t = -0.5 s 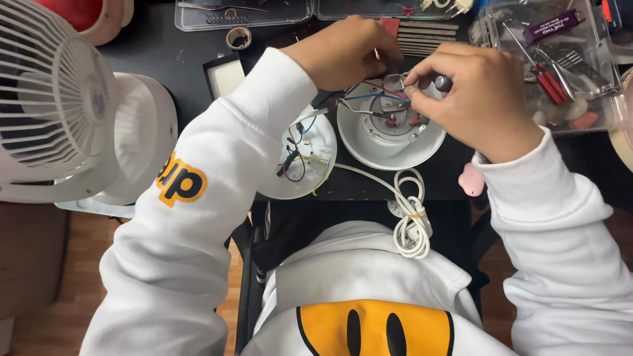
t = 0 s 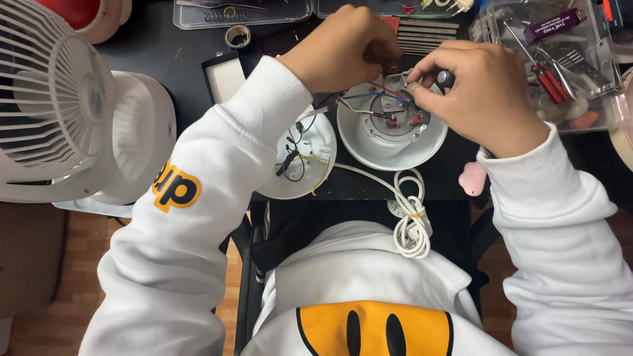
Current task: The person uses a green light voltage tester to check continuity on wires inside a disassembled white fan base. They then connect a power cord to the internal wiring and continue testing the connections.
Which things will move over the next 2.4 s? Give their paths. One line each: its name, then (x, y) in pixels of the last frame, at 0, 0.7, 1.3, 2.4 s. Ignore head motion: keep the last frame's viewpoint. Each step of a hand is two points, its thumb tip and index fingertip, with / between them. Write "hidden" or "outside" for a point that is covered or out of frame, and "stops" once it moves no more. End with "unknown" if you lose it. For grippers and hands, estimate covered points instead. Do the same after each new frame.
dark-handled screwdriver: (444, 79) (431, 75) (425, 75) (420, 79)
left hand: (370, 68)/(396, 66) (372, 76)/(391, 72) (377, 80)/(393, 69) (385, 83)/(393, 72)
right hand: (419, 84)/(414, 82) (408, 83)/(404, 83) stops

